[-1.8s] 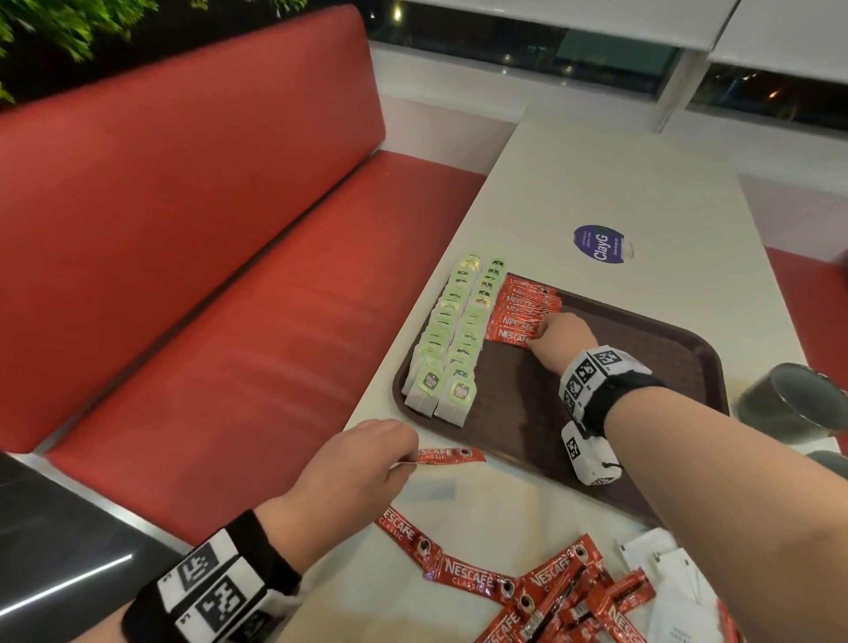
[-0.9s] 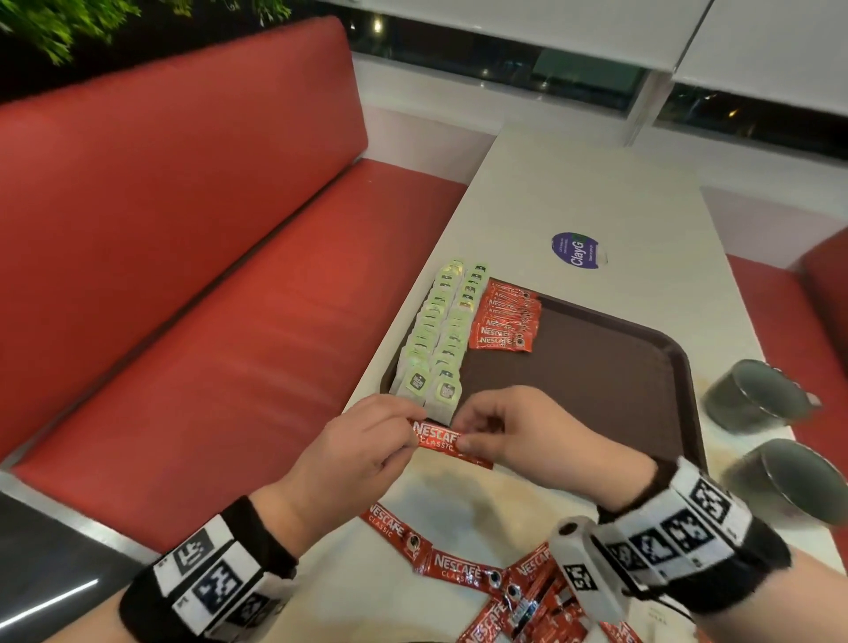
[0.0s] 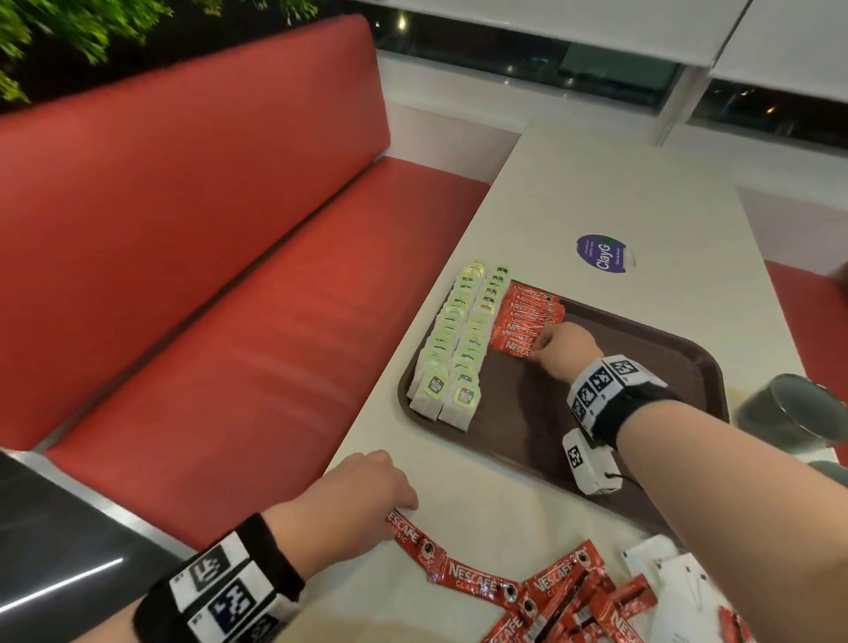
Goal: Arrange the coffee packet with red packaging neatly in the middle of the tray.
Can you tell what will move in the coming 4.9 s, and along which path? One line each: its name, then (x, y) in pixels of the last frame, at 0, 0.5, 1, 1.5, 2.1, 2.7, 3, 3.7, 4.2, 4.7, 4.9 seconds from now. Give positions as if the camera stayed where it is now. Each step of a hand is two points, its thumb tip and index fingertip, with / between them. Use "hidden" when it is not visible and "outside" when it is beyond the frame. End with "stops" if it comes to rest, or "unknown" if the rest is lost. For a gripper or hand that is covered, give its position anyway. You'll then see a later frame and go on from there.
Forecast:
red Nescafe sachet: (514, 346) (512, 344) (510, 345) (526, 358) (526, 358) hidden hidden hidden hidden hidden hidden
red Nescafe sachet: (412, 537) (413, 530) (411, 504) (424, 509) (503, 385) (530, 357) (535, 354) (513, 351) stops
red Nescafe sachet: (474, 581) (474, 581) (474, 581) (480, 568) (546, 442) (601, 397) (568, 391) (514, 361) (506, 354) (511, 366) (516, 366)
left hand: (403, 517)/(424, 490) (405, 512)/(409, 502) (401, 494)/(405, 486) (416, 504)/(419, 497) (498, 378)/(496, 379) (523, 334)/(515, 339) (528, 330)/(525, 331) (480, 333)/(479, 317) (399, 415)/(398, 398) (383, 441)/(381, 422) (431, 489)/(433, 466)
right hand: (533, 355)/(534, 356) (529, 343)/(532, 344) (530, 343)/(532, 340) (489, 587)/(506, 567) (558, 461)/(559, 460) (608, 415)/(616, 420) (584, 395)/(583, 399) (539, 357)/(536, 363) (535, 351)/(529, 354) (534, 347)/(539, 339) (543, 416)/(548, 403)

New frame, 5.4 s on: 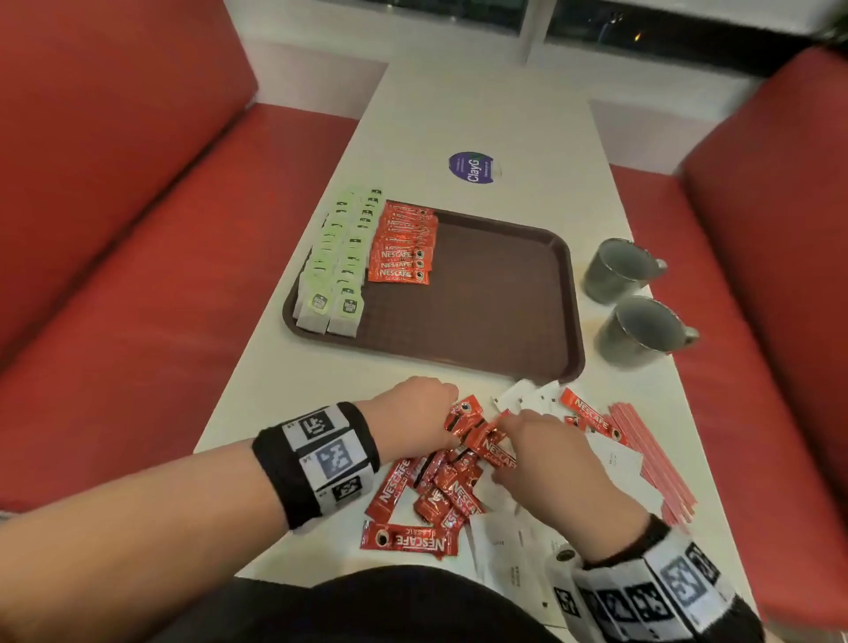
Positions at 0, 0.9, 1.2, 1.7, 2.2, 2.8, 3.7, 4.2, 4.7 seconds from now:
red Nescafe sachet: (492, 449) (431, 377) (399, 348) (392, 284) (389, 271) (387, 269) hidden hidden hidden
red Nescafe sachet: (461, 416) (393, 401) (357, 335) (286, 316) (302, 305) (320, 300) (399, 267) (388, 279) (396, 280)
left hand: (458, 436)/(447, 403) (425, 378)/(425, 385) (362, 339)/(364, 343) (276, 303)/(294, 316) (280, 330)/(285, 319) (300, 313)/(302, 296) (321, 307)/(319, 298) (295, 339)/(296, 330) (381, 429)/(392, 417)
right hand: (490, 465)/(492, 423) (433, 382)/(423, 377) (434, 359)/(435, 362) (421, 284)/(419, 281) (416, 273)/(412, 269) (405, 260)/(409, 262) (403, 268)/(405, 268) (402, 268)/(401, 275) (449, 407)/(438, 392)

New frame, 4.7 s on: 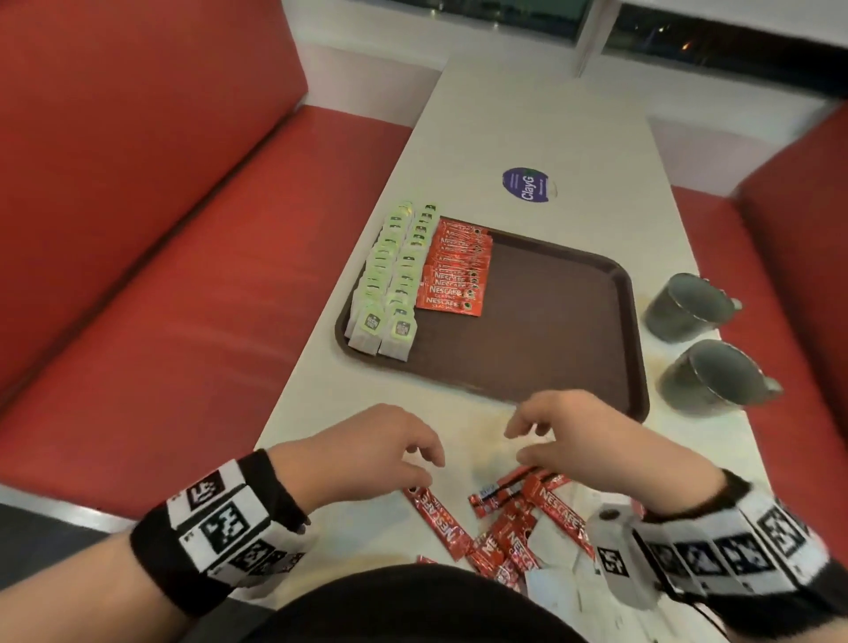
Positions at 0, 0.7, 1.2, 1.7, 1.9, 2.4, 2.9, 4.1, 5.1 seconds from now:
red Nescafe sachet: (436, 520) (433, 514) (458, 445) (457, 411) (444, 379) (441, 345) (447, 305) stops
red Nescafe sachet: hidden (486, 512) (487, 525) (425, 442) (415, 406) (377, 365) (330, 366) (383, 345) (411, 291)
left hand: (439, 471)/(450, 457) (430, 505)/(427, 508) (497, 512)/(494, 474) (473, 430)/(489, 438) (460, 395)/(473, 390) (411, 349)/(410, 360) (350, 350)/(368, 343) (355, 359)/(394, 336) (398, 321)/(392, 298)
right hand: (513, 454)/(500, 434) (514, 518)/(485, 502) (489, 497)/(496, 499) (476, 415)/(489, 413) (452, 417)/(471, 415) (472, 352)/(476, 350) (469, 310)/(472, 306) (414, 317)/(422, 327) (439, 303)/(433, 302)

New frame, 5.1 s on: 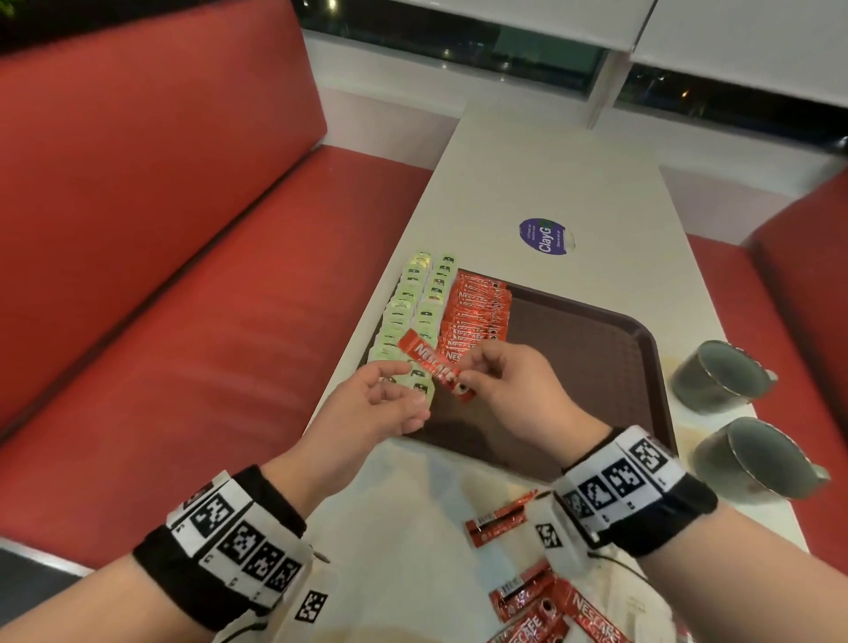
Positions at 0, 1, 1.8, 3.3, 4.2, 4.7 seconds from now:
red Nescafe sachet: (436, 363) (466, 381) (466, 381) (466, 381) (466, 381) hidden
red Nescafe sachet: (504, 518) (504, 518) (453, 524) (391, 444) (360, 417) (339, 413)
red Nescafe sachet: hidden hidden (502, 634) (476, 486) (473, 392) (464, 369)
red Nescafe sachet: hidden hidden hidden (412, 441) (377, 415) (356, 412)
left hand: (421, 396)/(415, 369) (434, 465)/(436, 466) (427, 528)/(434, 527) (432, 438)/(439, 453) (390, 416)/(386, 436) (370, 414)/(366, 433)
right hand: (463, 374)/(459, 376) (531, 510)/(527, 493) (535, 591)/(514, 585) (533, 483)/(532, 482) (499, 389)/(498, 391) (486, 374)/(487, 376)

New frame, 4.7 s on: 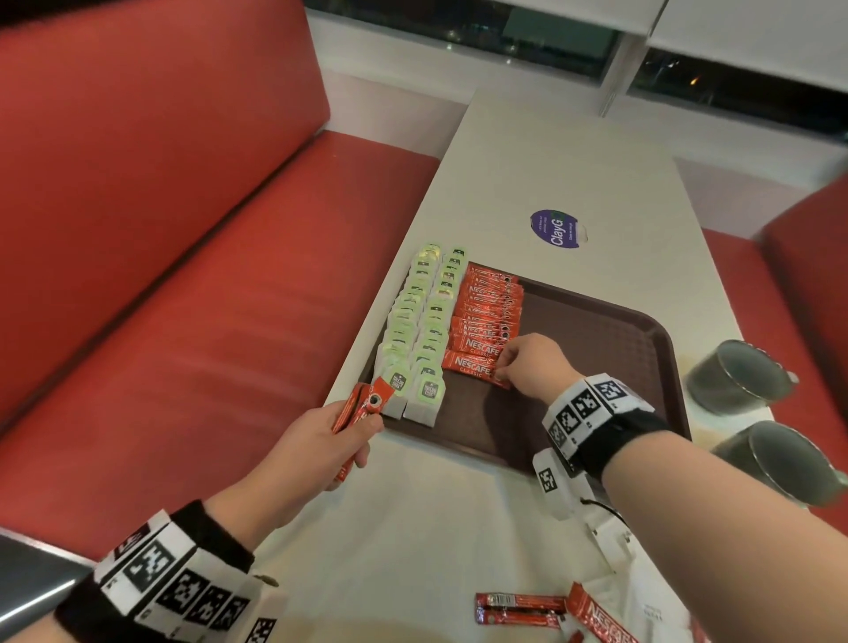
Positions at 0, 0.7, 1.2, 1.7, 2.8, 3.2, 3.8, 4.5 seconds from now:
red Nescafe sachet: (348, 414) (341, 413) (338, 411) (337, 410) (397, 420) (381, 432) (389, 437) (422, 446)
red Nescafe sachet: (476, 367) (477, 385) (477, 385) (466, 369) (480, 376) (480, 376) hidden hidden
red Nescafe sachet: (366, 412) (359, 413) (356, 411) (356, 409) (448, 440) (477, 384) (472, 373) (479, 384)
left hand: (380, 415)/(376, 434) (374, 415)/(368, 435) (371, 412)/(368, 432) (370, 414)/(366, 433) (442, 438)/(428, 446) (389, 414)/(398, 437) (382, 435)/(387, 451) (427, 446)/(428, 431)
right hand: (497, 372)/(499, 374) (493, 348)/(487, 337) (495, 355)/(492, 357) (493, 358)/(483, 364) (469, 439)/(474, 443) (503, 383)/(506, 383) (496, 374)/(507, 383) (456, 448)/(453, 448)

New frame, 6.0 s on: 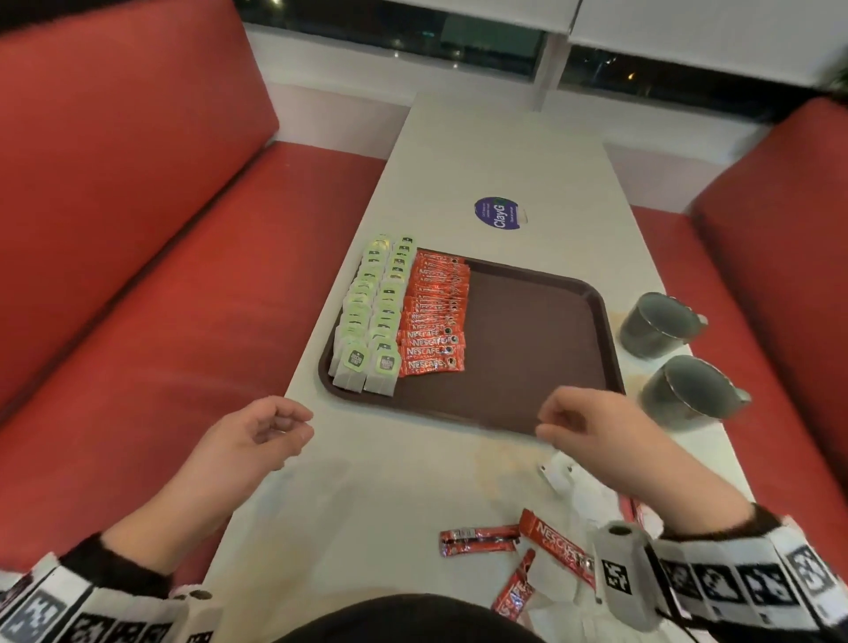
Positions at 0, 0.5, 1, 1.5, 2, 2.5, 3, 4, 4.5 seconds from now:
red Nescafe sachet: (478, 540) (487, 541) (480, 502) (568, 521) (544, 544) (529, 510) (597, 469) (532, 541) (469, 597)
red Nescafe sachet: (558, 546) (564, 548) (562, 525) (631, 580) (570, 554) (546, 509) (617, 482) (548, 560) (478, 615)
red Nescafe sachet: hidden (643, 516) hidden hidden hidden (642, 537) (625, 494) hidden hidden
red Nescafe sachet: hidden (707, 515) (707, 515) (707, 515) (707, 515) (707, 515) (707, 515) (569, 579) hidden
red Nescafe sachet: hidden (455, 625) (455, 625) (455, 625) (455, 625) (455, 625) (455, 625) (455, 625) (483, 633)
red Nescafe sachet: (515, 587) (515, 587) (515, 587) (515, 587) (515, 587) (515, 587) (515, 587) (515, 587) (507, 607)
left hand: (308, 431)/(314, 420) (496, 553)/(495, 509) (471, 509)/(468, 514) (558, 521)/(584, 527) (590, 559)/(587, 543) (576, 515)/(557, 515) (633, 478)/(630, 497) (582, 617)/(563, 576) (481, 636)/(467, 604)
right hand: (535, 428)/(541, 429) (571, 564)/(566, 541) (581, 521)/(576, 520) (642, 550)/(641, 555) (649, 521)/(647, 510) (664, 540)/(663, 550) (623, 523)/(630, 514) (572, 596)/(562, 600) (528, 584)/(503, 576)

